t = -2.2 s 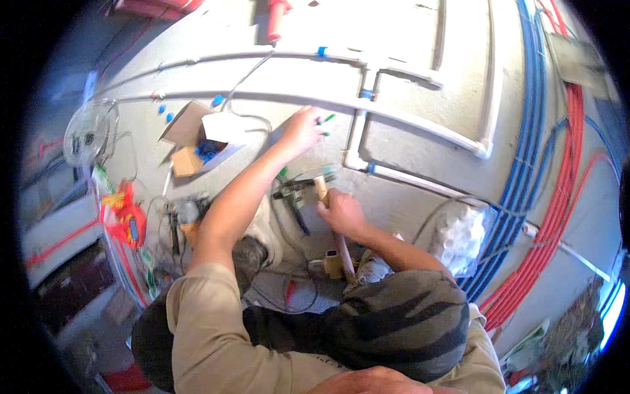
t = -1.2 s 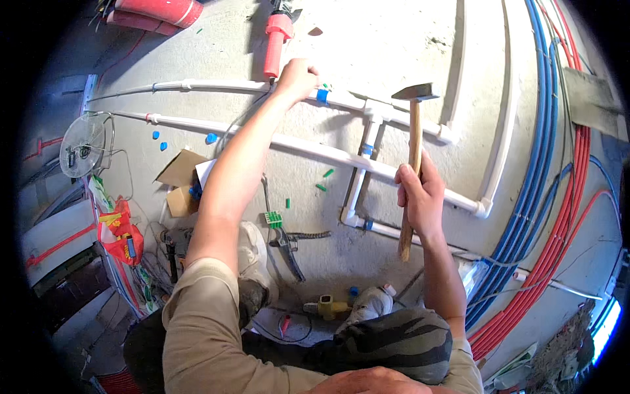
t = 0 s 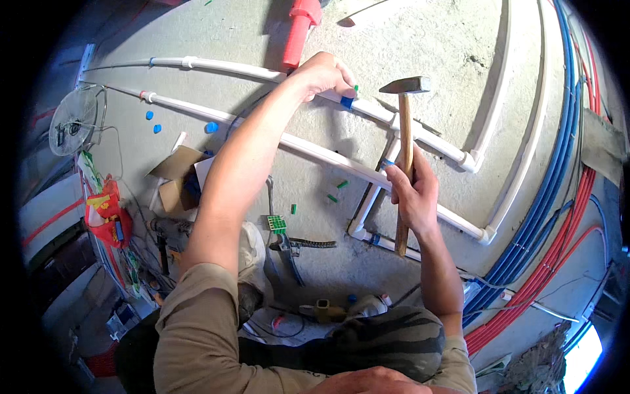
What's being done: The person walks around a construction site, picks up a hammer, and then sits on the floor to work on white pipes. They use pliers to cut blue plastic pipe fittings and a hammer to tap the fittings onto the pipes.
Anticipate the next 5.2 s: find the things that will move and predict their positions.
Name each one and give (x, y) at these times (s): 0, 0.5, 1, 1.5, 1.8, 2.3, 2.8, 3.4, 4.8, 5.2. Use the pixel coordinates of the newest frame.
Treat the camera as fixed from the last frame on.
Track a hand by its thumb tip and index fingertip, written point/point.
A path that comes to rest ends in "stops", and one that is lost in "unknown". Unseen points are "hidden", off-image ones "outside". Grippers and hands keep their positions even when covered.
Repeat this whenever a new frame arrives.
wooden-handled hammer: (407, 153) (413, 147) (410, 160) (428, 157) (424, 162) (411, 162) (386, 143) (400, 128) (432, 112) (411, 111)
left hand: (350, 97)/(355, 87) (355, 88)/(354, 85) (349, 86)/(351, 82) (350, 91)/(351, 90) (350, 88)/(354, 91) (351, 94)/(354, 92) (343, 96)/(353, 92) (347, 94)/(352, 91) (347, 104)/(342, 102) (346, 102)/(339, 100)
right hand: (390, 168)/(401, 143) (402, 163)/(416, 139) (402, 171)/(401, 146) (420, 164)/(415, 151) (412, 177)/(417, 152) (400, 177)/(406, 151) (379, 157)/(386, 132) (382, 164)/(400, 131) (427, 142)/(435, 139) (418, 143)/(430, 141)

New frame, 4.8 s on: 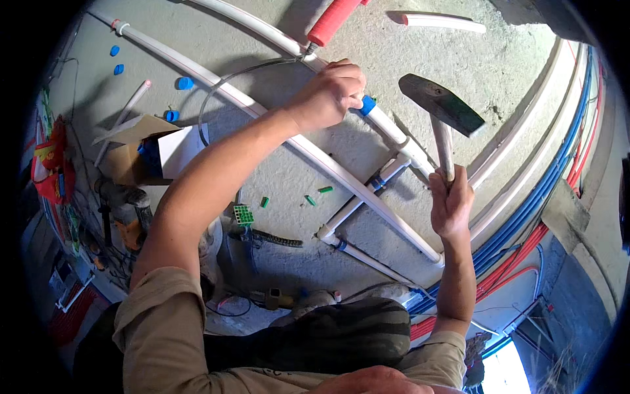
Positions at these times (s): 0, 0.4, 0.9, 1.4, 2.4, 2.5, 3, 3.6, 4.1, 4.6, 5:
wooden-handled hammer: (444, 148) (423, 136) (423, 129) (410, 137) (400, 207) (402, 204) (381, 206) (388, 193) (377, 182) (404, 197) (367, 178)
green wall plug: (310, 200) (310, 200) (310, 200) (310, 200) hidden hidden (333, 152) (327, 148) (333, 149) (332, 150) hidden
left hand: (359, 102)/(355, 99) (359, 100)/(354, 98) (357, 104)/(352, 102) (359, 100)/(355, 96) (301, 196)/(311, 192) (308, 188)/(318, 185) (328, 146)/(338, 140) (322, 146)/(333, 138) (324, 146)/(335, 127) (308, 140)/(319, 114) (305, 172)/(312, 165)
right hand: (427, 175)/(436, 173) (417, 172)/(429, 173) (418, 173)/(431, 176) (407, 172)/(421, 173) (385, 226)/(391, 224) (387, 223)/(397, 215) (367, 235)/(380, 219) (385, 226)/(393, 210) (388, 216)/(392, 198) (391, 218)/(398, 198) (381, 205)/(388, 197)

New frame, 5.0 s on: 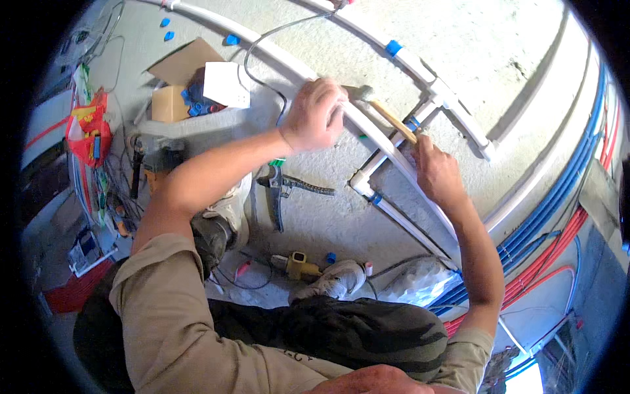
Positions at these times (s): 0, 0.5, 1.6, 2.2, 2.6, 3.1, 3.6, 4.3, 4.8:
wooden-handled hammer: (398, 124) (473, 202) (463, 189) (466, 185) (473, 187) (465, 177) (441, 278) (441, 251) (446, 262)
green wall plug: (362, 136) (362, 136) hidden (459, 132) (460, 133) hidden hidden hidden hidden
green wall plug: (296, 143) (296, 143) (296, 143) (296, 143) (296, 143) (296, 143) (311, 140) (460, 208) (461, 211)
left hand: (336, 112)/(342, 102) (373, 144)/(374, 144) (453, 131)/(460, 131) (452, 128)/(464, 122) (452, 107)/(451, 107) (385, 95)/(385, 94) (312, 146)/(313, 138) (457, 204)/(477, 205) (457, 206)/(477, 202)
right hand: (414, 152)/(421, 143) (455, 220)/(457, 217) (450, 214)/(461, 207) (453, 217)/(469, 204) (459, 219)/(479, 205) (455, 206)/(465, 194) (423, 292)/(419, 292) (416, 270)/(432, 264) (416, 273)/(436, 268)

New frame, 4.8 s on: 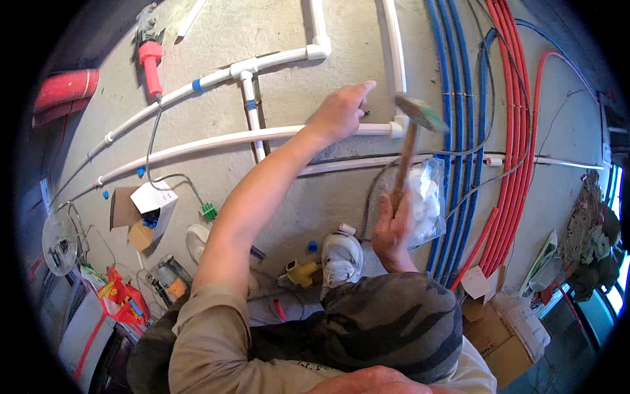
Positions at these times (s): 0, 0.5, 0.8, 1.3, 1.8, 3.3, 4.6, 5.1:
wooden-handled hammer: (406, 163) (377, 153) (375, 148) (366, 176) (337, 182) (331, 194) stops
blue plastic pipe clip: hidden hidden hidden hidden hidden (272, 173) (304, 162) (288, 105)
left hand: (361, 112)/(371, 91) (336, 140)/(338, 124) (330, 135)/(332, 124) (332, 117)/(332, 111) (300, 106)/(301, 102) (283, 197)/(262, 172) (306, 167)/(300, 178) (292, 107)/(286, 97)
right hand: (381, 197)/(398, 176) (374, 187)/(390, 163) (371, 183)/(385, 161) (362, 211)/(374, 189) (353, 212)/(357, 189) (283, 180)/(272, 166) (319, 171)/(318, 161) (309, 102)/(298, 99)

